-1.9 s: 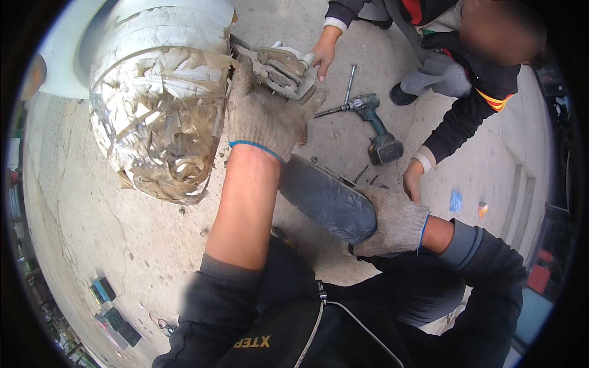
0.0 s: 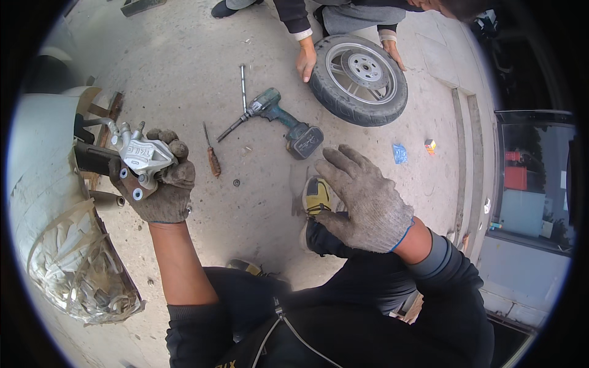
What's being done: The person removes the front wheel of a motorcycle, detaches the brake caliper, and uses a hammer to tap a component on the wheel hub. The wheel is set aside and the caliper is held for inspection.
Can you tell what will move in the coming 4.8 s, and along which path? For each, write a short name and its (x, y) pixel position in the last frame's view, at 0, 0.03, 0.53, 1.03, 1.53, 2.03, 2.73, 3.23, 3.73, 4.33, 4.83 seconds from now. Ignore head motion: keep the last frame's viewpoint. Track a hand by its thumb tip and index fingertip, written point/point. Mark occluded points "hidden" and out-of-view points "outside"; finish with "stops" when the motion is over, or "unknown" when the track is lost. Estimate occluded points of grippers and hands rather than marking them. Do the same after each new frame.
silver brake caliper: (143, 161) (143, 160) (150, 150) (150, 150) (152, 151) (152, 151) (164, 133) (165, 129) (167, 128) (166, 128) (164, 139)
left hand: (113, 160)/(148, 131) (112, 161)/(147, 130) (120, 158)/(147, 124) (121, 157)/(149, 124) (120, 157)/(149, 123) (120, 157)/(147, 123) (120, 150)/(154, 120) (131, 139)/(154, 115) (132, 140)/(156, 115) (133, 141)/(156, 117) (124, 150)/(156, 118)
right hand: (329, 216)/(321, 163) (326, 215)/(318, 167) (309, 218)/(300, 175) (307, 219)/(296, 175) (310, 219)/(298, 178) (312, 220)/(299, 177) (324, 220)/(307, 174) stops

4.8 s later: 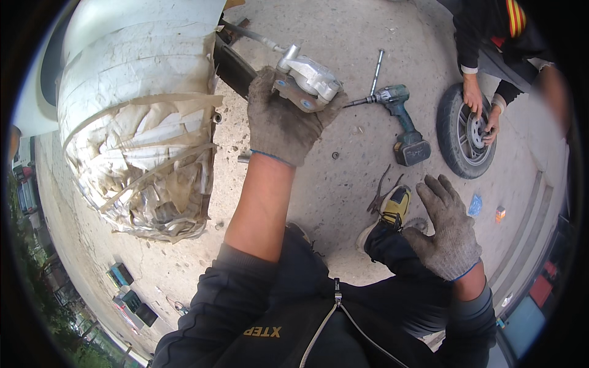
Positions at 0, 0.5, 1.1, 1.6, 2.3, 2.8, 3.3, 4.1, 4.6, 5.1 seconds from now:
silver brake caliper: (307, 82) (292, 87) (284, 93) (293, 91) (301, 85) (313, 80) (316, 79) (300, 86) (297, 90) (308, 80)
left hand: (261, 70)/(303, 58) (236, 76)/(294, 61) (232, 76)/(297, 58) (242, 71)/(296, 57) (258, 61)/(296, 54) (259, 62)/(303, 51) (275, 61)/(307, 53) (260, 64)/(305, 52) (258, 63)/(299, 52) (249, 63)/(299, 47)

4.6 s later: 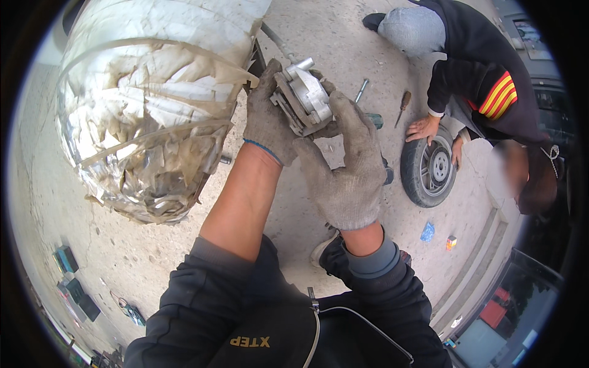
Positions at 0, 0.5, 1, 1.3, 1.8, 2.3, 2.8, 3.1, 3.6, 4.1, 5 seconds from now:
silver brake caliper: (302, 98) (312, 92) (311, 93) (310, 93) (320, 90) (317, 93) (309, 92) (310, 92) (307, 95) (301, 102) (307, 99)
left hand: (268, 64)/(311, 65) (263, 61)/(311, 60) (263, 62)/(305, 60) (267, 62)/(307, 60) (282, 57)/(317, 56) (284, 57)/(312, 64) (276, 61)/(301, 68) (282, 65)/(298, 73) (284, 67)/(314, 72) (274, 72)/(317, 65) (276, 67)/(311, 67)
right hand: (308, 140)/(334, 94) (316, 118)/(351, 86) (315, 111)/(352, 92) (320, 111)/(351, 94) (343, 99)/(356, 89) (337, 98)/(339, 94) (328, 79)/(333, 73) (311, 56)/(318, 68) (312, 87)/(318, 81) (405, 224)/(411, 209) (390, 226)/(394, 213)

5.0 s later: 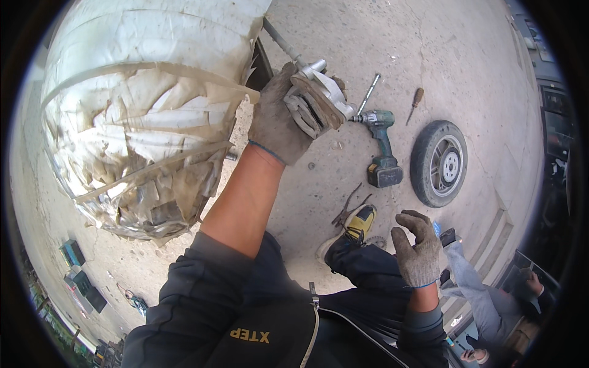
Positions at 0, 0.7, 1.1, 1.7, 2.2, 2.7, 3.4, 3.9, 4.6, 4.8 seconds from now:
silver brake caliper: (317, 99) (322, 99) (321, 100) (313, 102) (303, 106) (296, 107) (299, 106) (309, 103) stops
left hand: (283, 65)/(320, 64) (275, 58)/(315, 67) (269, 58)/(312, 64) (261, 63)/(317, 64) (254, 65)/(318, 68) (256, 66)/(318, 67) (259, 68)/(320, 68) (260, 63)/(320, 66) stops

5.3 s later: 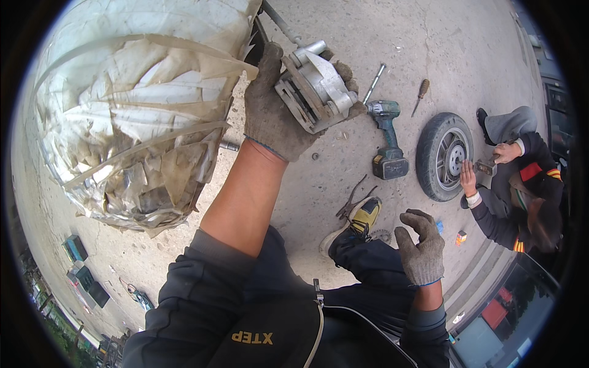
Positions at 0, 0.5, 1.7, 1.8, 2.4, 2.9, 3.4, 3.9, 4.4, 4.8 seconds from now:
silver brake caliper: (315, 88) (321, 76) (316, 75) (317, 75) (316, 75) (301, 71) (294, 66) (299, 69) (316, 70) (316, 70)
left hand: (260, 47)/(322, 48) (281, 52)/(311, 58) (270, 51)/(307, 58) (270, 51)/(307, 58) (270, 52)/(305, 60) (260, 50)/(292, 54) (258, 50)/(275, 46) (274, 71)/(270, 85) (324, 121)/(310, 124) (330, 127)/(315, 127)

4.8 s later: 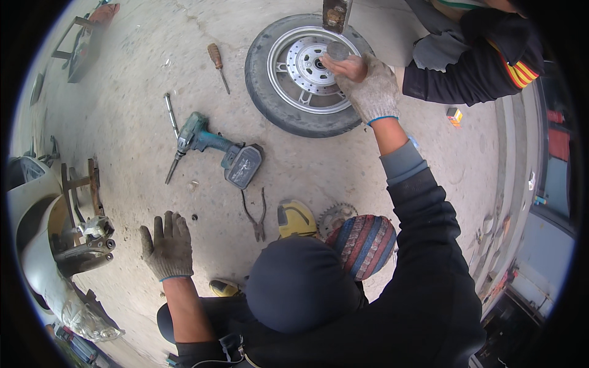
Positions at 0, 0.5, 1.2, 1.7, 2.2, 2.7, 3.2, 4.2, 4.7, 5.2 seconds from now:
motorcycle wheel with tire: (310, 75) (310, 75) (310, 75) (310, 75) (310, 75) (310, 74) (289, 90) (358, 136) (354, 132) (354, 132)
metal punch rod with round head: (335, 52) (339, 56) (345, 62) (361, 50) (365, 62) (371, 80) (380, 111) (406, 200) (382, 146) (237, 198)
left hand: (141, 227)/(158, 214) (144, 226)/(161, 213) (148, 226)/(166, 213) (152, 223)/(168, 211) (171, 203)/(184, 191) (177, 205)/(190, 192) (251, 156)/(252, 138) (321, 207)/(319, 171) (320, 191)/(308, 154) (246, 203)/(249, 197)
right hand: (338, 75)/(363, 56) (337, 77)/(361, 56) (336, 90)/(364, 72) (347, 53)/(372, 37) (330, 110)/(332, 85) (322, 121)/(320, 112) (317, 97)/(321, 85) (401, 171)/(403, 180) (384, 136)/(386, 141) (242, 95)/(241, 86)

